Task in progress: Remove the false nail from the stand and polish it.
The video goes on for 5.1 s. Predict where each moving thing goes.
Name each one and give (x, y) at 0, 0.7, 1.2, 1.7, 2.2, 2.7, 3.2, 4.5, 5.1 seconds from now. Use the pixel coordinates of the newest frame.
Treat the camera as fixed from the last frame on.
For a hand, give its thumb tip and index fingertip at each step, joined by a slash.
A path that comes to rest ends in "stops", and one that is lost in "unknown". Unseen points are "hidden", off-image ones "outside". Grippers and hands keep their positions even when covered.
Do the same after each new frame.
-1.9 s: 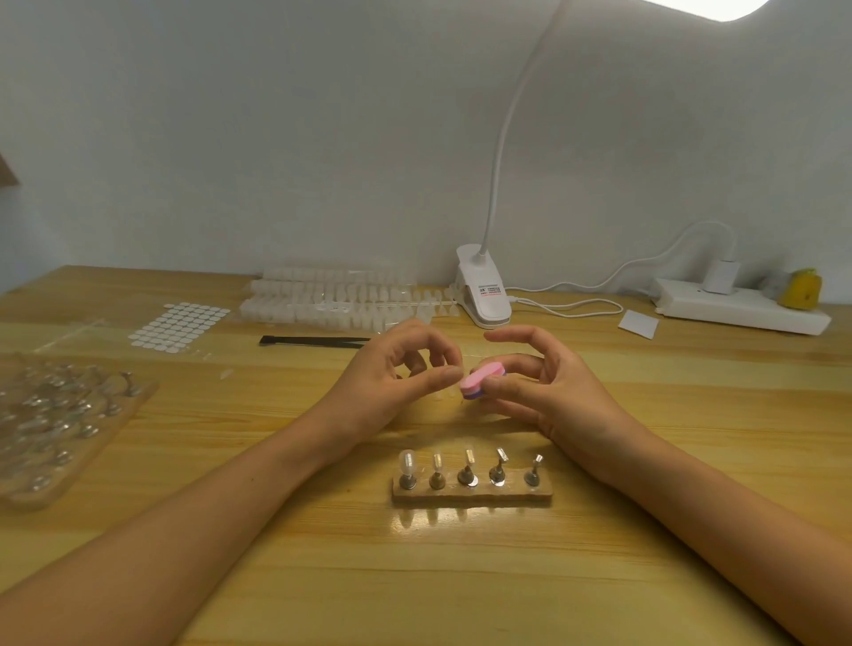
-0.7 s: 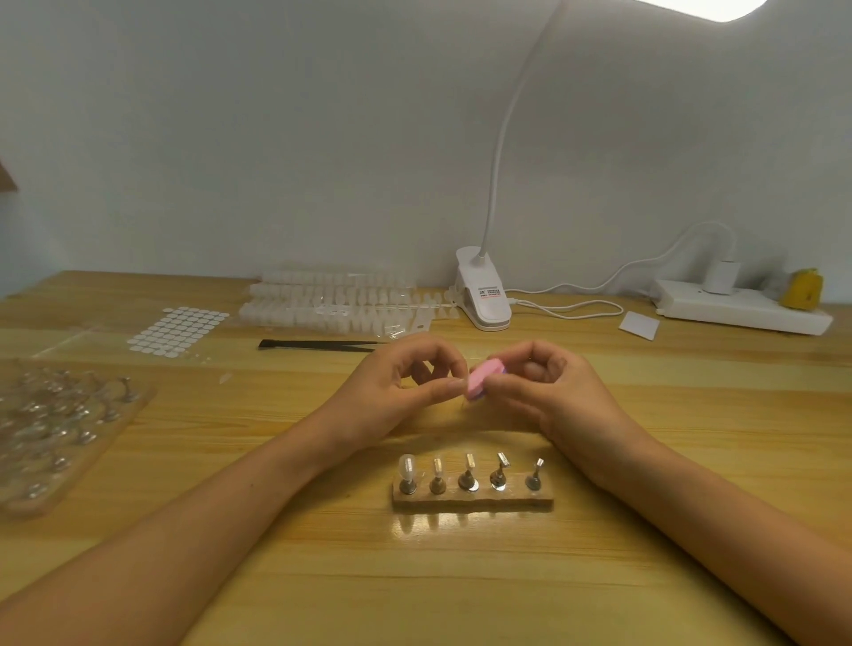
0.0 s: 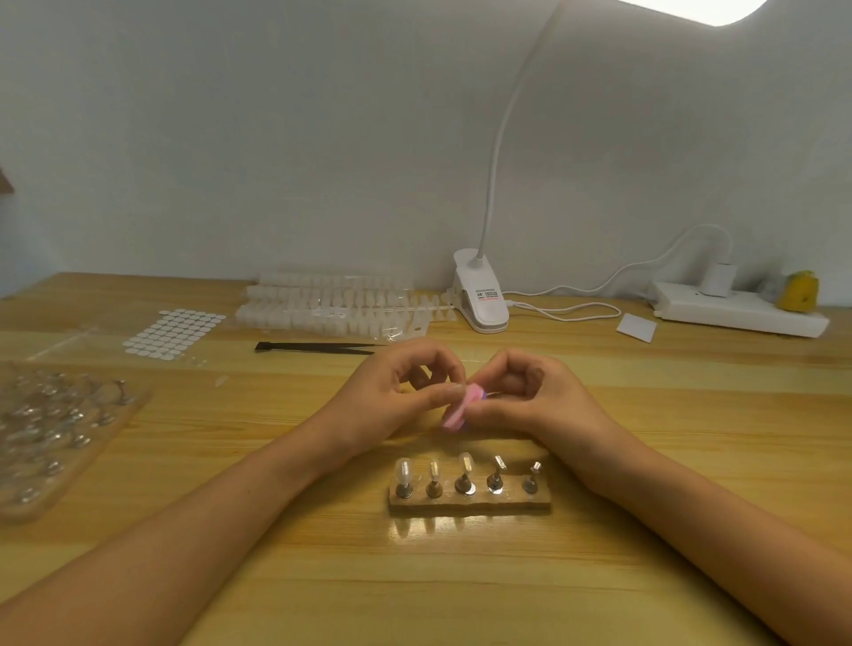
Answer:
pink nail buffer: (463, 406) (466, 402) (470, 390) (476, 383) (477, 377) (482, 369) (475, 381) (459, 427) (470, 436)
clear false nail: (465, 386) (464, 385) (463, 384) (463, 383) (462, 381) (463, 382) (461, 382) (461, 388) (485, 386)
left hand: (464, 386)/(464, 384) (466, 388)/(465, 385) (466, 385)/(464, 384) (466, 385)/(466, 383) (467, 383)/(464, 382) (463, 384)/(463, 383) (460, 382)/(460, 381) (466, 387)/(468, 388) (491, 384)/(477, 387)
right hand: (466, 414)/(471, 385) (465, 408)/(469, 384) (472, 397)/(475, 375) (477, 391)/(477, 372) (478, 389)/(480, 371) (481, 388)/(482, 369) (476, 387)/(475, 374) (467, 425)/(467, 383) (486, 396)/(480, 374)

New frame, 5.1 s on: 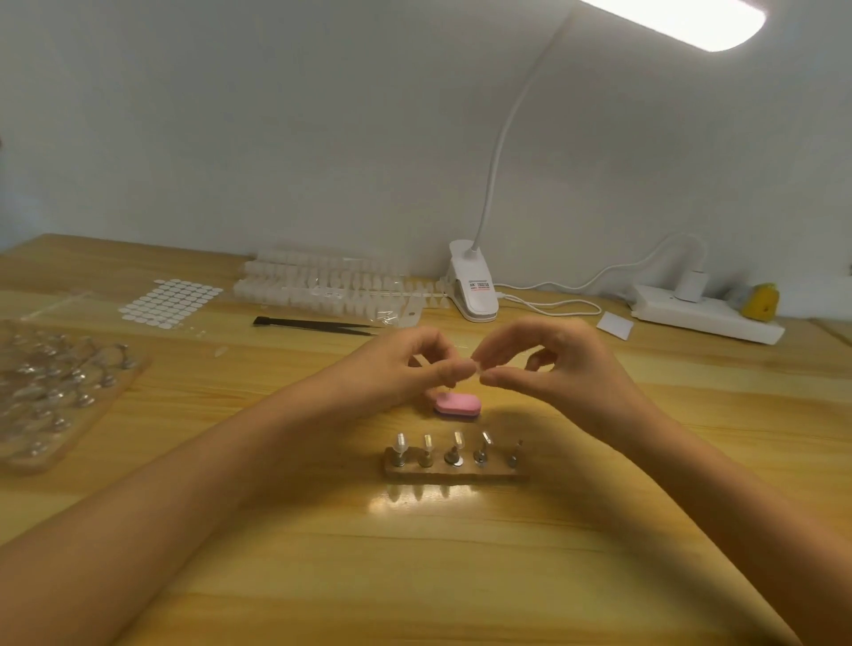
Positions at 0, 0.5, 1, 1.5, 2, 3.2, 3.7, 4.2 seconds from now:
clear false nail: (477, 369) (489, 437) (484, 441) (486, 438) (487, 439) stops
left hand: (485, 366)/(470, 370) (498, 460)/(480, 440) (492, 456)/(479, 450) (489, 455)/(477, 450) (489, 458)/(477, 449) (436, 382)/(436, 363) (447, 376)/(436, 360) (439, 367)/(443, 333)
right hand: (479, 378)/(473, 358) (492, 450)/(493, 427) (483, 452)/(481, 435) (486, 452)/(482, 430) (490, 463)/(483, 424) (477, 372)/(472, 349) (475, 379)/(475, 369) (475, 377)/(468, 359)

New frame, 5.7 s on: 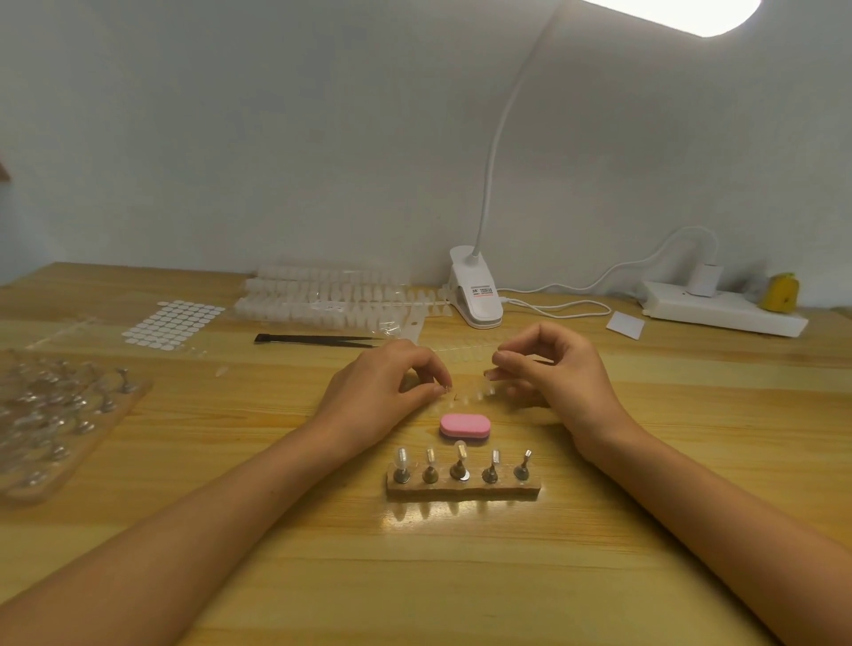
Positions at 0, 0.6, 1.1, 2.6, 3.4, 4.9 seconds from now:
pink nail buffer: (465, 426) (465, 426) (470, 416) (456, 396) (472, 374) (457, 396)
clear false nail: (495, 361) (462, 376) (450, 366) stops
left hand: (444, 387)/(451, 381) (466, 379)/(464, 364) (454, 369)/(442, 353) (451, 365)/(454, 368) stops
right hand: (494, 359)/(500, 355) (464, 376)/(458, 368) (463, 422)/(464, 400) (464, 385)/(478, 372) (475, 367)/(487, 359) (468, 383)/(483, 370)

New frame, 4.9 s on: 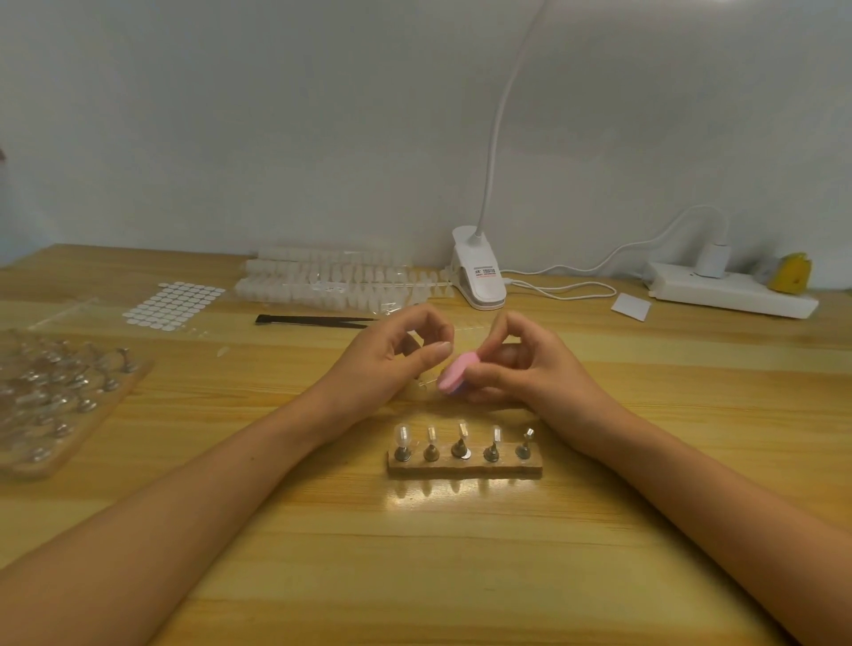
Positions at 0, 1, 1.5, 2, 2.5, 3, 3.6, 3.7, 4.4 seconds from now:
pink nail buffer: (458, 373) (453, 382) (453, 383) (458, 375) (465, 363) (464, 365) (453, 380) (469, 356) (454, 381)

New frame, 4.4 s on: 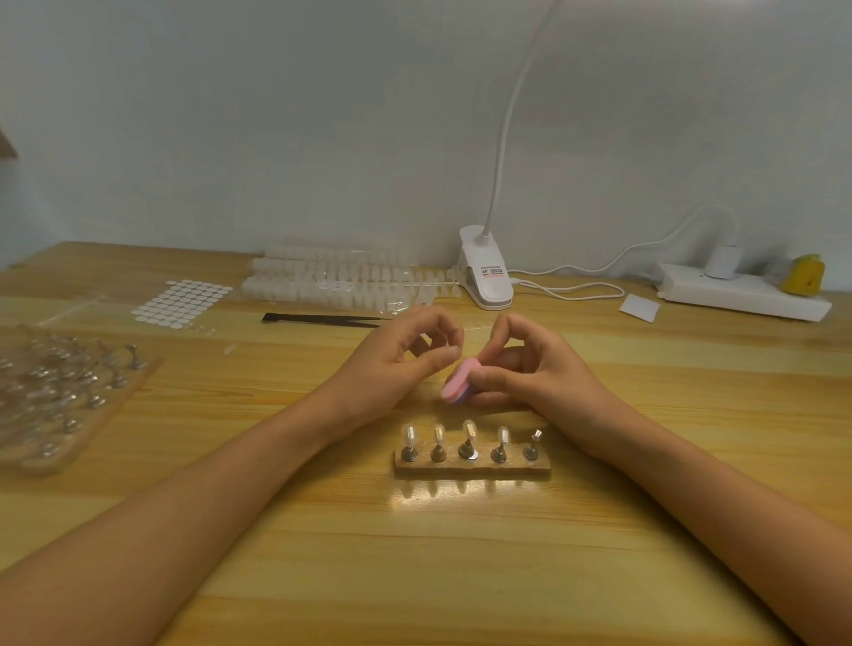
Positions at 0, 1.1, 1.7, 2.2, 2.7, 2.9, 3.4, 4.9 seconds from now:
pink nail buffer: (461, 381) (508, 373) (515, 375) stops
clear false nail: (461, 349) (458, 348) (470, 360) (557, 455) (557, 451) (548, 432) (534, 434) (537, 445)
left hand: (460, 346)/(463, 350) (464, 348)/(462, 353) (476, 358)/(482, 370) (544, 478)/(533, 420) (547, 443)/(536, 435) (556, 443)/(530, 435) (553, 441)/(532, 436) (422, 475)/(434, 441)
right hand: (473, 368)/(486, 357) (505, 369)/(509, 346) (469, 375)/(467, 353) (561, 466)/(559, 447) (559, 461)/(561, 449) (548, 444)/(550, 429) (534, 445)/(531, 432) (527, 483)/(519, 433)

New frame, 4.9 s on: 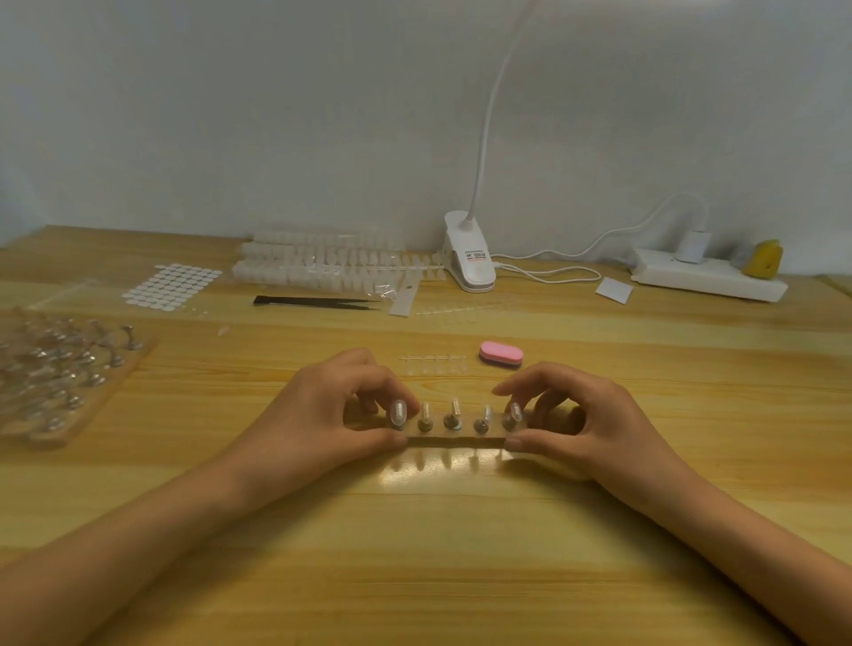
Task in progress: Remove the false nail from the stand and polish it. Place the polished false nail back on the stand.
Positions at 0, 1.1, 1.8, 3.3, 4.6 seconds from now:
wooden five-peg nail stand: (457, 430) (456, 442) (466, 431) outside outside
left hand: (410, 441)/(421, 410) (459, 444)/(450, 429) (438, 441)/(440, 407) (708, 382)/(724, 388) (695, 360)/(702, 369)
right hand: (505, 446)/(498, 402) (493, 459)/(487, 430) (508, 445)/(503, 414) outside (706, 336)/(692, 336)

